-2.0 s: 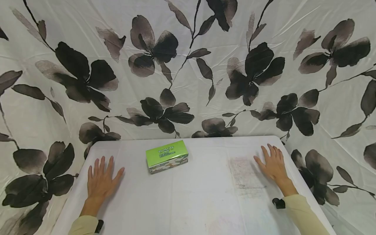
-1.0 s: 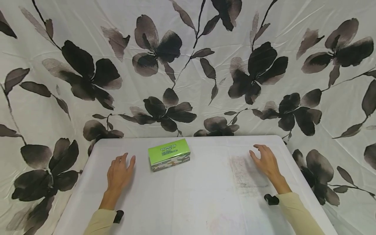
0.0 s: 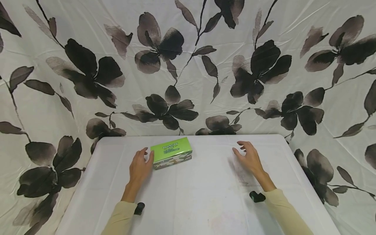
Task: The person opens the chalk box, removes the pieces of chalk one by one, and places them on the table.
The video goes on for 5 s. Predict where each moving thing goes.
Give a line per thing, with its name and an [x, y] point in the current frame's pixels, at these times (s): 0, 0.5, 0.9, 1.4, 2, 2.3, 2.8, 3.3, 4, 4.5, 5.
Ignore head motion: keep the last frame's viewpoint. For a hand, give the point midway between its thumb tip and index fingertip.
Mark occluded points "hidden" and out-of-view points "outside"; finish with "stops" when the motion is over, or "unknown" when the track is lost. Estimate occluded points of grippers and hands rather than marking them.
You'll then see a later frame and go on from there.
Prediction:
green cardboard chalk box: [172, 153] [172, 153] [175, 153] [184, 153] [188, 153] [188, 154] [192, 160] [194, 167] [197, 170] stops
left hand: [146, 149] [149, 149] [153, 149] [162, 150] [167, 151] [168, 152] [170, 157] [172, 164] [175, 168] stops
right hand: [229, 145] [219, 144] [209, 146] [197, 148] [196, 148] [197, 149] [200, 155] [203, 162] [206, 165] [195, 167] [194, 167]

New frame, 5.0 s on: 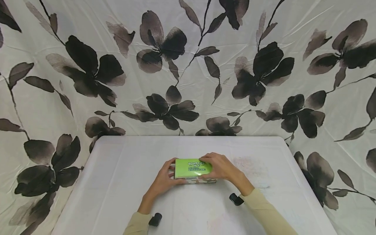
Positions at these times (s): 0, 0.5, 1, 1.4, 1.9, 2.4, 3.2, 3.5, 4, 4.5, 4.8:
right hand: [194, 168] [194, 165] [207, 156] [210, 159] [209, 152] [208, 153] [209, 154] [210, 155] [205, 169] [207, 170] [213, 169]

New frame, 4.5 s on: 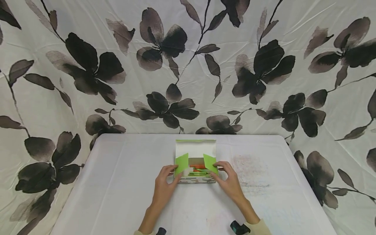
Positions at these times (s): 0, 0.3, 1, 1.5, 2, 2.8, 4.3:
left hand: [175, 169] [170, 170] [166, 175] [168, 177] [165, 175] [168, 159] [170, 161]
right hand: [206, 168] [212, 167] [218, 173] [214, 176] [213, 176] [212, 179] [192, 168]

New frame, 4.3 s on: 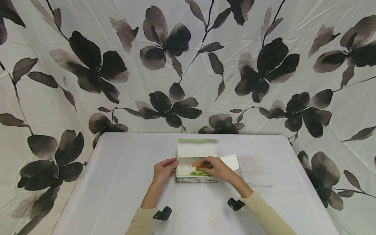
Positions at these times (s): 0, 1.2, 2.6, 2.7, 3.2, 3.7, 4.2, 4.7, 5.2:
bright green chalk stick: [201, 172] [202, 168] [247, 150] [249, 152] [252, 161] [251, 167] stops
right hand: [195, 167] [198, 169] [240, 149] [243, 150] [245, 159] [244, 165] [244, 162] [239, 152] [226, 148]

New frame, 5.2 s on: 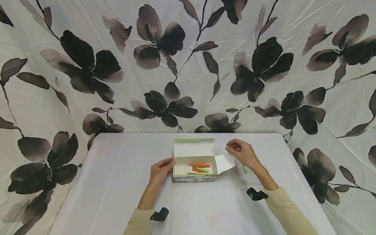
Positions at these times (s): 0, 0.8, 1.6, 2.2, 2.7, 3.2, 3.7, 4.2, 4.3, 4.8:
olive green chalk stick: [196, 174] [196, 174] [196, 174] [194, 168] [205, 156] [221, 148] [238, 149] [241, 159] [240, 162] [237, 166]
right hand: [221, 147] [196, 162] [188, 172] [188, 168] [199, 156] [215, 147] [232, 147] [235, 157] [234, 158] [230, 163]

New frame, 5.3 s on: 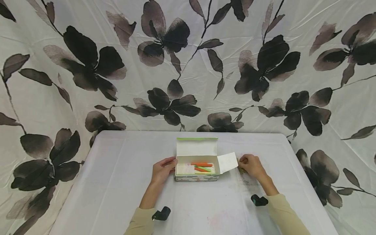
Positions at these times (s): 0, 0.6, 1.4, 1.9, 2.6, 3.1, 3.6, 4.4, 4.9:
right hand: [233, 161] [232, 149] [210, 150] [197, 163] [191, 169] [193, 170] [194, 172] stops

